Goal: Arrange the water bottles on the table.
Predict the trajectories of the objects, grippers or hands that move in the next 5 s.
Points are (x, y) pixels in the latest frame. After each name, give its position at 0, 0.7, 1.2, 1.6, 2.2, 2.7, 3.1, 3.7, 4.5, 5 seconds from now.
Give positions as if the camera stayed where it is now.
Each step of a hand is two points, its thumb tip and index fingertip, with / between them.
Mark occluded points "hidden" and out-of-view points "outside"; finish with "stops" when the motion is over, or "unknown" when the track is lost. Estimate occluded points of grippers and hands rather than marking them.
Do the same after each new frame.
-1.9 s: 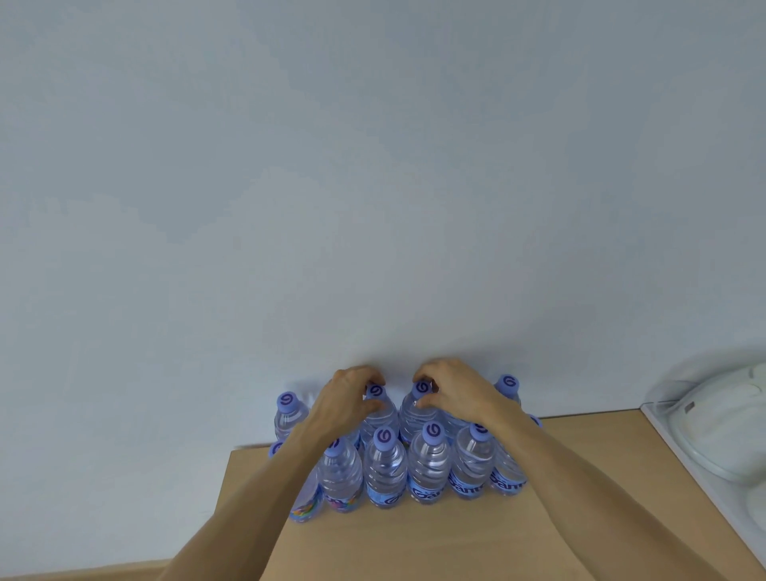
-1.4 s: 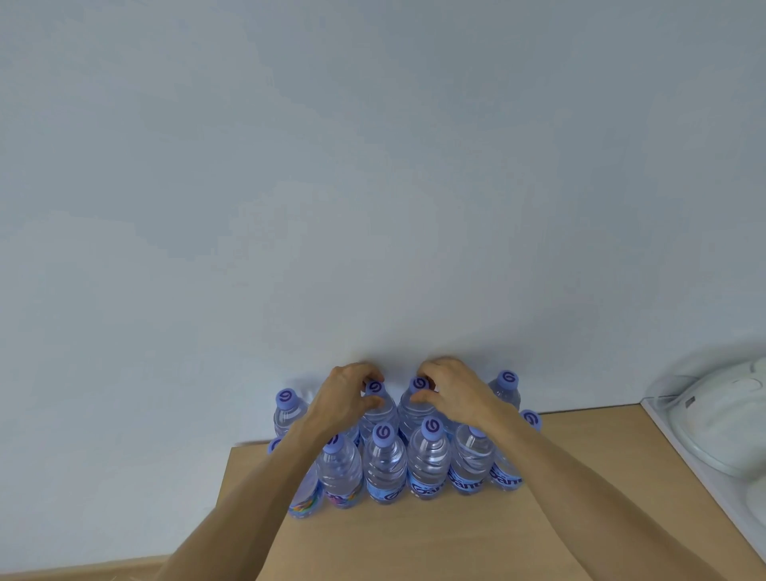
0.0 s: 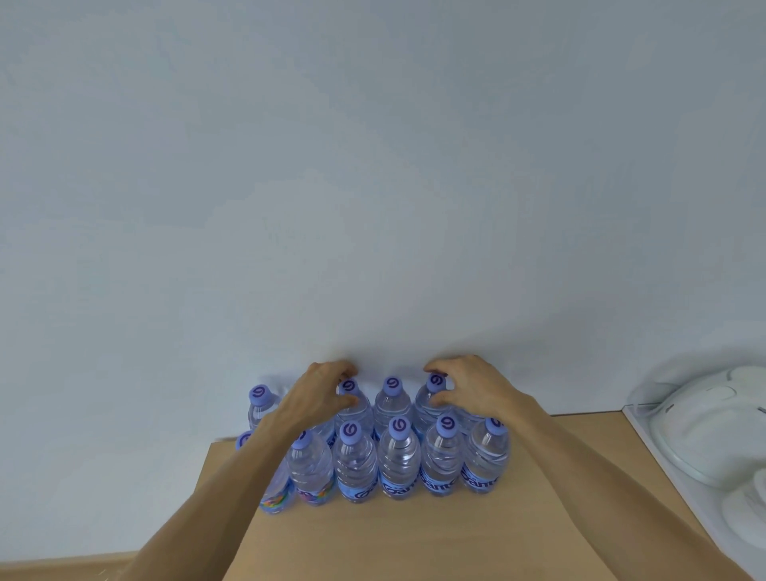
clear water bottle with blue cap: (275, 489) (275, 489) (275, 489) (275, 489) (275, 489) (275, 489) (275, 489) (275, 489) (219, 497) (210, 511)
clear water bottle with blue cap: (311, 468) (311, 468) (311, 468) (311, 468) (311, 468) (311, 468) (311, 468) (311, 468) (296, 473) (300, 473)
left hand: (357, 397)/(354, 371) (439, 396)/(430, 374) (439, 390)/(433, 375) (438, 390)/(430, 374) (437, 391)/(427, 374) (437, 392)/(427, 375) (402, 377)/(400, 360) (265, 442)/(257, 420) (252, 442)/(249, 433) (256, 446)/(250, 431)
right hand: (429, 396)/(427, 366) (456, 397)/(451, 364) (477, 397)/(472, 378) (463, 390)/(479, 374) (466, 394)/(482, 377) (467, 393)/(482, 378) (440, 368)/(448, 355) (317, 429)/(313, 411) (305, 445)/(292, 429) (299, 449)/(296, 426)

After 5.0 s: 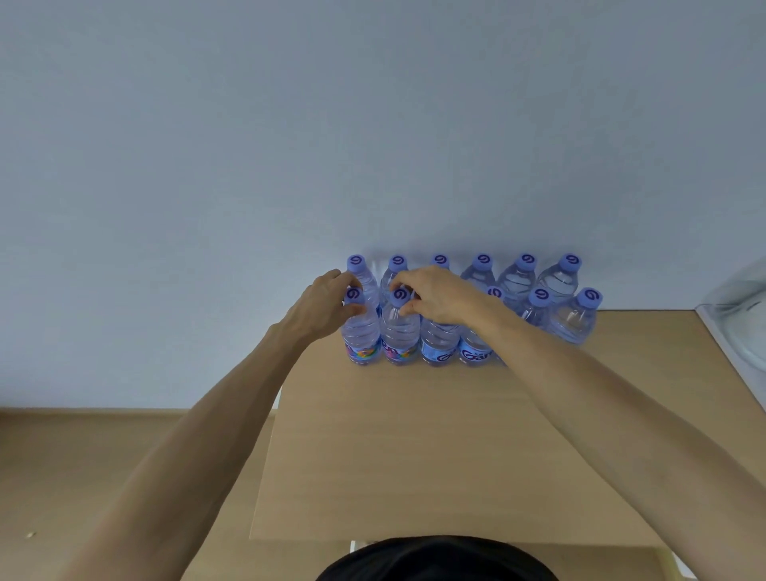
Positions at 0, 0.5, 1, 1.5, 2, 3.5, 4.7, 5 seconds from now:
clear water bottle with blue cap: (360, 329) (364, 331) (385, 315) stops
clear water bottle with blue cap: (400, 329) (403, 330) (418, 338) stops
clear water bottle with blue cap: (474, 346) (474, 346) (474, 346) (478, 330) stops
left hand: (360, 304)/(353, 293) (359, 304)/(357, 293) (430, 302)/(423, 277) (453, 305)/(445, 296) (451, 306)/(451, 289) (451, 309)/(438, 295) stops
right hand: (399, 310)/(394, 291) (400, 309)/(394, 291) (459, 299)/(461, 282) (489, 311)/(478, 288) (488, 312)/(479, 289) (489, 311)/(477, 289) (481, 311)/(487, 287) (486, 312)/(489, 290)

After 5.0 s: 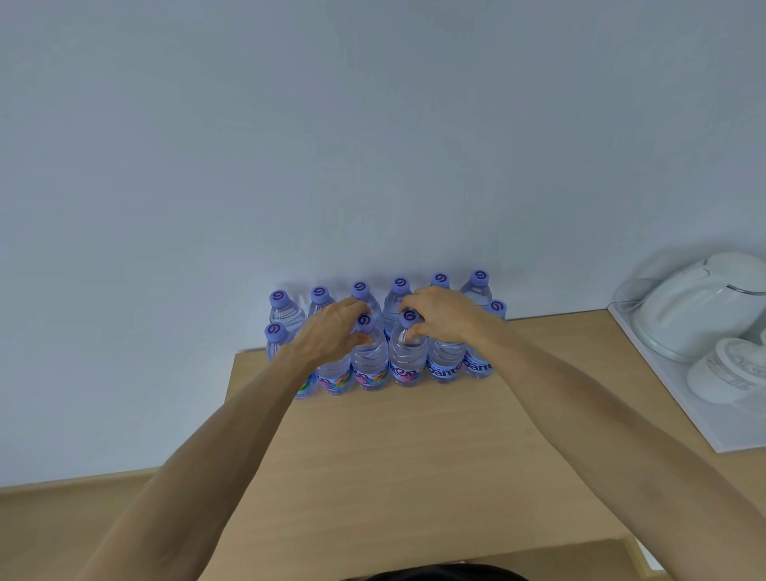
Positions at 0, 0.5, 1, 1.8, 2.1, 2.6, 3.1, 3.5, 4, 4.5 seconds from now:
clear water bottle with blue cap: (370, 355) (373, 355) (378, 356) (373, 335) stops
clear water bottle with blue cap: (479, 359) (479, 359) (479, 359) (479, 359) (479, 359) (484, 343) stops
left hand: (369, 334)/(363, 320) (368, 334)/(364, 317) (374, 338)/(370, 312) (322, 336)/(310, 332) (351, 337)/(338, 303) (458, 322)/(436, 301) (447, 313)/(458, 304) (451, 314)/(454, 309) stops
right hand: (403, 332)/(406, 311) (407, 335)/(407, 307) (434, 333)/(429, 307) (400, 328)/(397, 301) (414, 325)/(419, 303) (495, 324)/(481, 308) (497, 315)/(482, 301) (496, 316)/(482, 303) (495, 317)/(484, 302) (484, 316)/(496, 301)

